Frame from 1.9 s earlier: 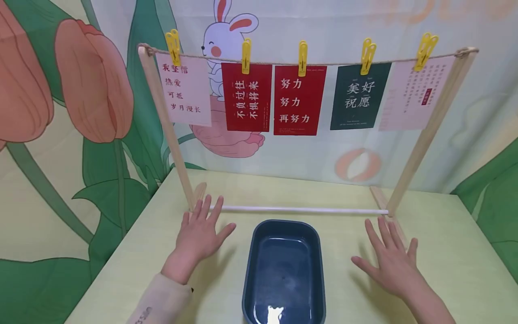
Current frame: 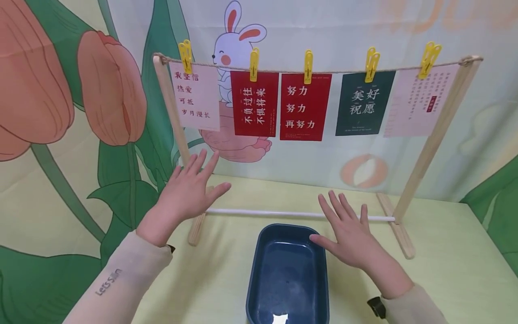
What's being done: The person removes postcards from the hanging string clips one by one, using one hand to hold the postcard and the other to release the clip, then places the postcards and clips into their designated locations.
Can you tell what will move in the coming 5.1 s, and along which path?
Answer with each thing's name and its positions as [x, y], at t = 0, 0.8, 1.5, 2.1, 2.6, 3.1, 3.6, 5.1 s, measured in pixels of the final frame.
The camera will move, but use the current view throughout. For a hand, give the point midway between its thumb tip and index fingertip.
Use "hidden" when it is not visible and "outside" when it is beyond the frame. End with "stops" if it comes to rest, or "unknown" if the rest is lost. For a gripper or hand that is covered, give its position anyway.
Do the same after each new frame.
left hand: [222, 168] [217, 143] [215, 135] [210, 117] [207, 97] [203, 78] [196, 60] [193, 61]

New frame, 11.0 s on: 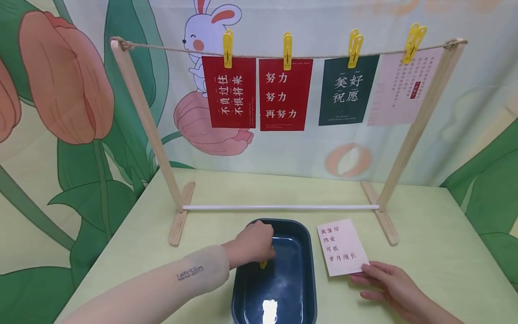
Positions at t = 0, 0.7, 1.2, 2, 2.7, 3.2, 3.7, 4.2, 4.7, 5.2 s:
pale pink postcard with large red writing: [342, 247] [355, 266] [354, 267] [337, 277] stops
left hand: [261, 242] [262, 239] [262, 235] [259, 234] [260, 224] [261, 207] [258, 187] [254, 166] [249, 147] [242, 129]
right hand: [341, 255] [351, 273] [349, 276] [358, 276] [355, 263] [339, 240] [324, 224] [310, 207] [293, 193] [270, 177]

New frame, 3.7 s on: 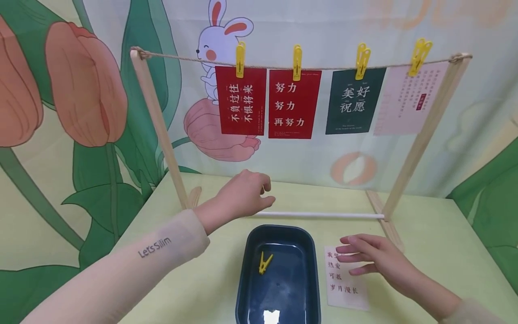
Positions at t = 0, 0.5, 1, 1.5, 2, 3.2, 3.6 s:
left hand: [265, 193] [261, 171] [258, 153] [251, 135] [244, 109] [243, 56] unknown
right hand: [329, 231] [316, 213] [299, 199] [277, 182] [256, 164] [243, 133] unknown

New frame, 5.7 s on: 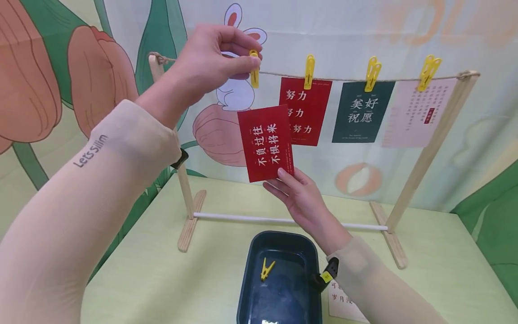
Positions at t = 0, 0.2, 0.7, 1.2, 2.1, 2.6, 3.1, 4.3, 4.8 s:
red postcard with sideways white writing: [266, 144] [274, 150] [305, 168] [330, 176] [344, 204] [356, 228] [365, 248] [365, 286] [356, 288]
yellow clothespin: [255, 68] [260, 80] [269, 106] [278, 125] [284, 186] [288, 215] [287, 244] [283, 280] [281, 279]
left hand: [254, 68] [259, 79] [267, 103] [277, 123] [283, 179] [286, 205] [286, 231] [282, 264] [280, 262]
right hand: [269, 165] [276, 170] [304, 186] [325, 192] [340, 215] [350, 236] [362, 253] [362, 285] [358, 285]

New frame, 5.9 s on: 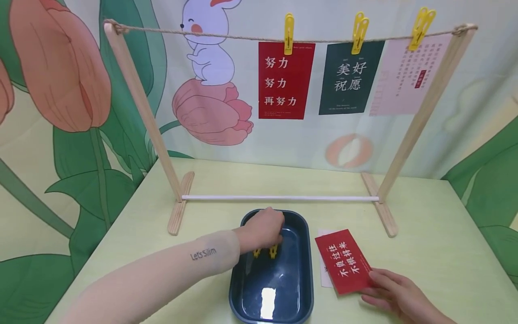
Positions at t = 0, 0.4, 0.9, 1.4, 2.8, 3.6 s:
left hand: [271, 228] [270, 227] [268, 229] [268, 228] [268, 222] [273, 174]
right hand: [351, 259] [349, 253] [351, 255] [349, 258] [345, 257] [326, 220]

